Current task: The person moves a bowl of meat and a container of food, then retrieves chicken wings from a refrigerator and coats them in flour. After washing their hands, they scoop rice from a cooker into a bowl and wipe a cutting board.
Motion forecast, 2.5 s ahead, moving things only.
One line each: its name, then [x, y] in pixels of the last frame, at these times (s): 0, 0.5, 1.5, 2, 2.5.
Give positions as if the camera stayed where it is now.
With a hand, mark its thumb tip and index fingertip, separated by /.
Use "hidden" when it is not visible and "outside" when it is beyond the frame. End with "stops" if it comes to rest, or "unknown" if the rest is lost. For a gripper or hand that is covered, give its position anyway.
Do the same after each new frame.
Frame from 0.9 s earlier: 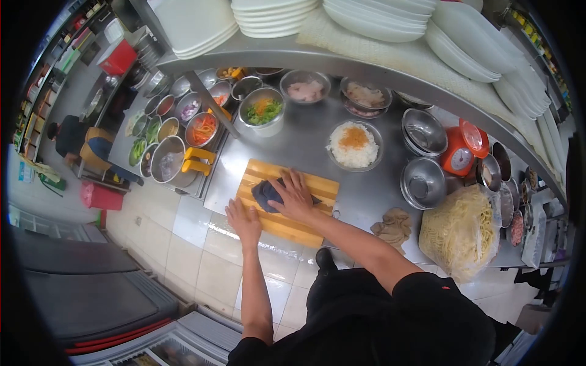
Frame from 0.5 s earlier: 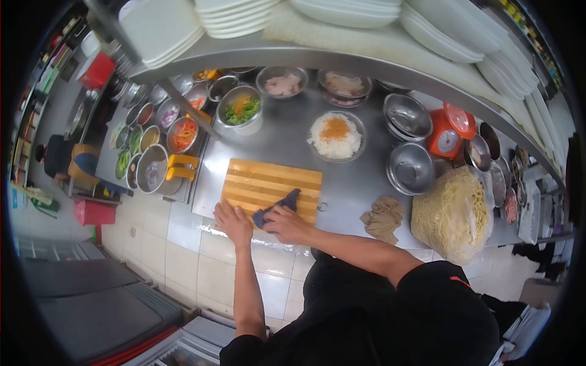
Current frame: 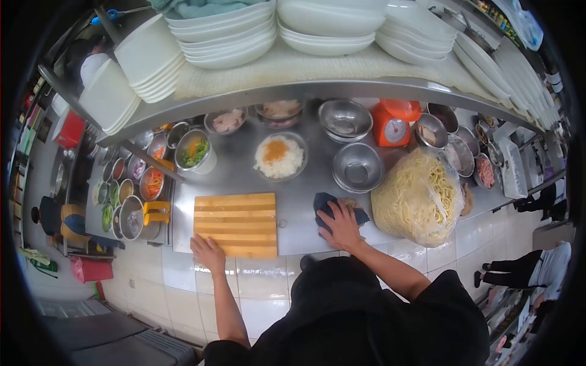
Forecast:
left hand: [209, 237]/[196, 234] [286, 246]/[282, 242] [368, 237]/[363, 238] [356, 247]/[350, 244] [343, 263]/[343, 262]
right hand: [324, 227]/[322, 211] [352, 241]/[356, 213] [464, 232]/[467, 228] [451, 229]/[454, 224] [437, 236]/[436, 232]

